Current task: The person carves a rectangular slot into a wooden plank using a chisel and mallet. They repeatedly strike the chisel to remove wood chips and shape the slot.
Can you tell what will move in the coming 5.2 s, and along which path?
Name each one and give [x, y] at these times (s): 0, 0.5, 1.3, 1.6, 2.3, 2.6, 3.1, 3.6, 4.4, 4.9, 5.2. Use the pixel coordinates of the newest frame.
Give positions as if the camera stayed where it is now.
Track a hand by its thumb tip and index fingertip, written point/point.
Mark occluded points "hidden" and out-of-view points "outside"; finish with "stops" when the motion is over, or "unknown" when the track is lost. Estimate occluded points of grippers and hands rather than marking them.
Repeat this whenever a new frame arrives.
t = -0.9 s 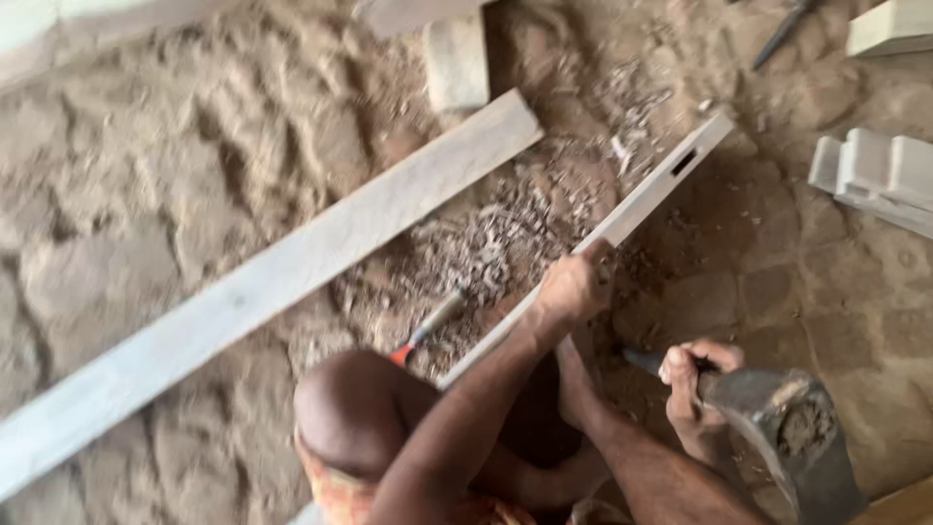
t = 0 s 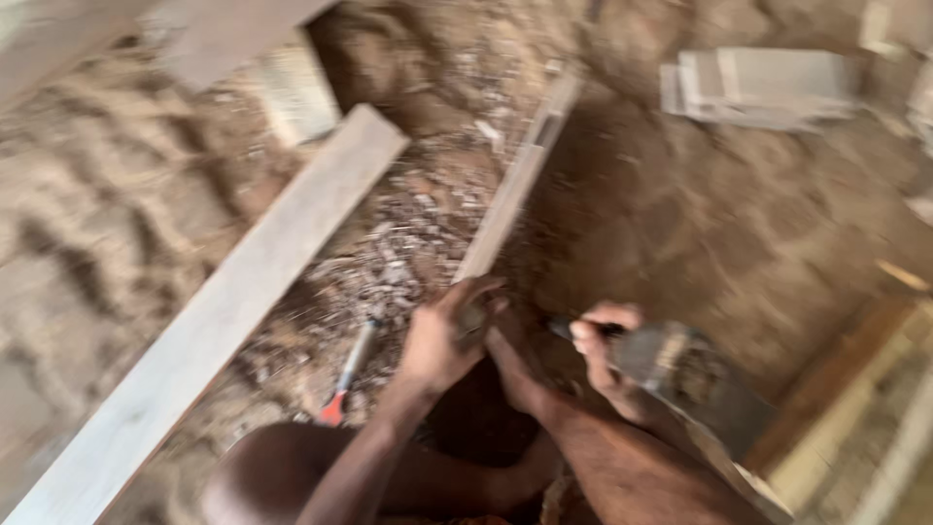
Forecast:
narrow steel chisel with wooden handle: [469, 321] [365, 368] [369, 341] [382, 336] [393, 352] [394, 349] [401, 340] [406, 356] [378, 345] [425, 281] [371, 339]
iron-headed mallet with dark handle: [656, 365] [633, 388] [632, 324] [622, 322] [621, 329] [636, 330] [654, 320] [654, 328] [666, 359] [664, 386] [665, 379]
left hand: [499, 307]/[505, 266] [437, 372]/[432, 337] [447, 329]/[434, 319] [440, 307]/[437, 305] [442, 314]/[451, 307] [449, 331]/[453, 323] [453, 330]/[453, 323] [463, 337]/[455, 316] [458, 340]/[459, 316] [470, 296]/[454, 253] [441, 284]/[434, 270]
right hand: [576, 337]/[577, 346] [471, 306]/[465, 302] [564, 307]/[573, 302] [558, 301]/[569, 296] [559, 307]/[571, 299] [584, 308]/[591, 299] [598, 308]/[612, 296] [596, 313]/[612, 301] [584, 329]/[599, 330] [598, 344]/[617, 333] [612, 345]/[630, 335]

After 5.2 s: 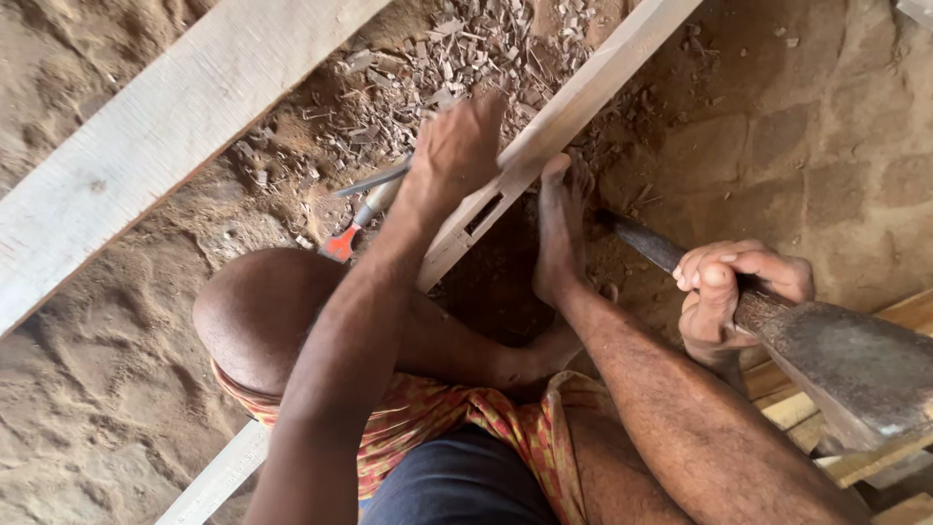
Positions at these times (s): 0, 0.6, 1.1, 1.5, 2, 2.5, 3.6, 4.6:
narrow steel chisel with wooden handle: [404, 169] [610, 158] [634, 205] [656, 205] [632, 124] [626, 155] [601, 164] hidden
iron-headed mallet with dark handle: [773, 321] [785, 329] [800, 331] [823, 326] [823, 314] [878, 274] outside [669, 193]
left hand: [509, 126]/[503, 105] [669, 185]/[644, 160] [674, 200]/[666, 193] [687, 211]/[694, 188] [685, 166]/[646, 143] [634, 184]/[645, 160] [621, 136]/[626, 184] [589, 122]/[614, 166]
right hand: [721, 265]/[748, 260] [721, 274]/[753, 268] [555, 208]/[571, 199] [552, 201]/[555, 186] [553, 206]/[560, 182] [546, 205]/[545, 193] [529, 215]/[542, 205] [620, 227]/[637, 201]

